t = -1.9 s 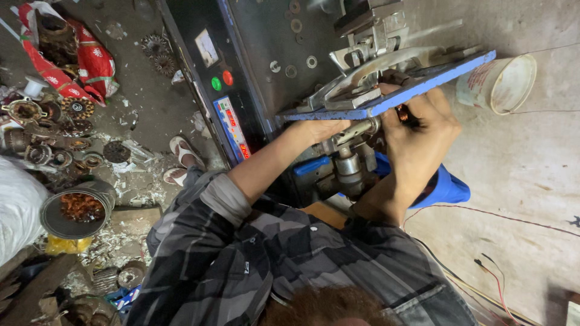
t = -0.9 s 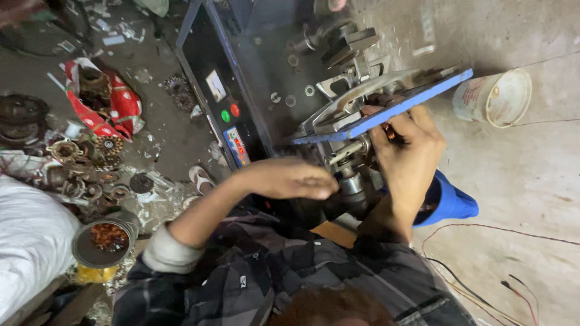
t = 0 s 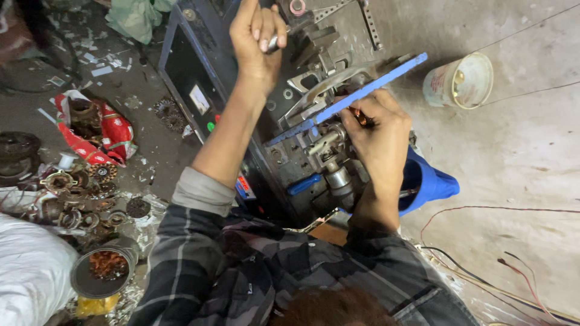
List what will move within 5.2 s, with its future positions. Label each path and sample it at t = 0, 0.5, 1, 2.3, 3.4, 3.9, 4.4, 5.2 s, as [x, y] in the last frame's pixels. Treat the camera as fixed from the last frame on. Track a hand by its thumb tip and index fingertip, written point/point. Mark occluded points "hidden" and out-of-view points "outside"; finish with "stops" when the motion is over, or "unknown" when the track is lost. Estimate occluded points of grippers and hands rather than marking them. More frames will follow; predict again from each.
round slotted stator with copper windings: [357, 123] [356, 123] [347, 120] [353, 147] [351, 140] [355, 139] [356, 136] [365, 134]
perforated metal winding arm: [304, 22] [371, 41] stops
left hand: outside/[254, 33] [319, 152]/[314, 129] [341, 144]/[329, 110] [332, 164]/[335, 116] [330, 116]/[342, 109] [333, 119]/[346, 113] [338, 116]/[350, 112] [344, 116]/[351, 111]
right hand: [343, 114]/[345, 98] [346, 112]/[346, 96] [341, 113]/[347, 95] [354, 143]/[362, 137] [347, 126]/[351, 117] [353, 122]/[356, 114] [349, 122]/[355, 112] [354, 121]/[361, 111]

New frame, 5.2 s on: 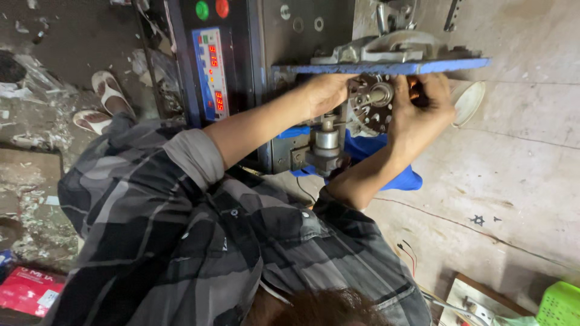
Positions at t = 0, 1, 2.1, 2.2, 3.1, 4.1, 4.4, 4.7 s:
round slotted stator with copper windings: [384, 95] [390, 96] [405, 98] [396, 99] [389, 98] stops
left hand: [362, 67]/[369, 64] [187, 61]/[188, 28] [347, 86]/[356, 87] [358, 88]/[365, 89] [365, 74]/[376, 68] [360, 77]/[370, 74] [356, 71]/[367, 70] [361, 76]/[370, 72]
right hand: [397, 75]/[412, 66] [401, 85]/[411, 74] [409, 79]/[422, 61] [406, 76]/[421, 59] [405, 84]/[419, 72] [405, 84]/[419, 70] [404, 85]/[418, 65] [405, 82]/[419, 65]

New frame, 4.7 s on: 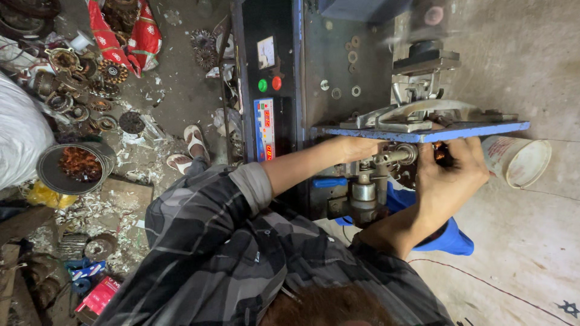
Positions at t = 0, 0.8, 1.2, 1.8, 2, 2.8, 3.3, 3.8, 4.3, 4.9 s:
left hand: [396, 133]/[406, 130] [396, 133]/[406, 128] [398, 146]/[409, 127] [393, 123]/[406, 124] [393, 129]/[405, 126] stops

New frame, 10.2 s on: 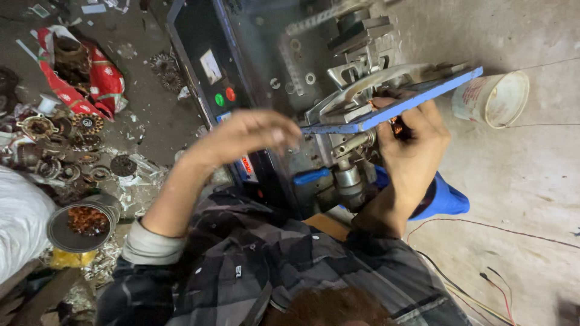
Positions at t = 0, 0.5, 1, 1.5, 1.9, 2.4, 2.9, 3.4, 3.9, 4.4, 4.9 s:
round slotted stator with copper windings: [388, 130] [391, 131] [389, 121] [390, 119] [385, 120] [385, 122] [380, 121] [384, 113] [381, 123] [377, 134] [371, 138]
perforated metal winding arm: [290, 33] [301, 29] [309, 26] [295, 12] [295, 12] [309, 1] [307, 61] stops
left hand: [282, 135]/[296, 134] [311, 23]/[320, 23] [321, 59]/[311, 15] [297, 57]/[254, 4] [309, 149]/[313, 143] [337, 28]/outside [327, 161]/[332, 118] [356, 134]/[349, 97] [368, 146]/[360, 105] [359, 159]/[366, 123] [355, 161]/[358, 118]
right hand: [379, 119]/[383, 97] [381, 113]/[388, 95] [382, 108]/[393, 95] [381, 104]/[394, 91] [374, 102]/[387, 91] [377, 106]/[390, 93] [373, 106]/[388, 95] [375, 102]/[389, 89] [377, 116]/[392, 96] [374, 134]/[405, 131] [369, 134]/[391, 120]

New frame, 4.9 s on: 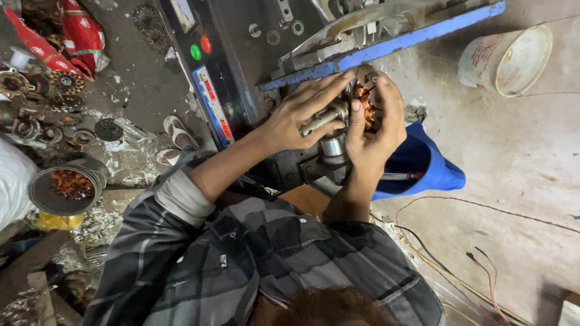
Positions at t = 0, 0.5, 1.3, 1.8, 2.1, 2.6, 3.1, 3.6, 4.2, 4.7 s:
round slotted stator with copper windings: [359, 101] [360, 103] [353, 106] [358, 103] [358, 101] [365, 101] [377, 108] [370, 114] [372, 119] [370, 113]
left hand: [341, 129]/[344, 76] [335, 131]/[329, 75] [333, 73]/[352, 73] [341, 72]/[358, 70] [344, 69]/[360, 70] [343, 70]/[355, 66] [343, 78]/[359, 74] [271, 137]/[289, 136] [193, 83]/[192, 66] [189, 75]/[199, 73]
right hand: [357, 97]/[383, 78] [356, 98]/[364, 87] [358, 91]/[369, 79] [356, 90]/[367, 78] [356, 87]/[367, 75] [361, 80]/[376, 71] [363, 90]/[373, 86] [374, 94]/[382, 81] [366, 90]/[377, 80] [365, 96]/[373, 75]

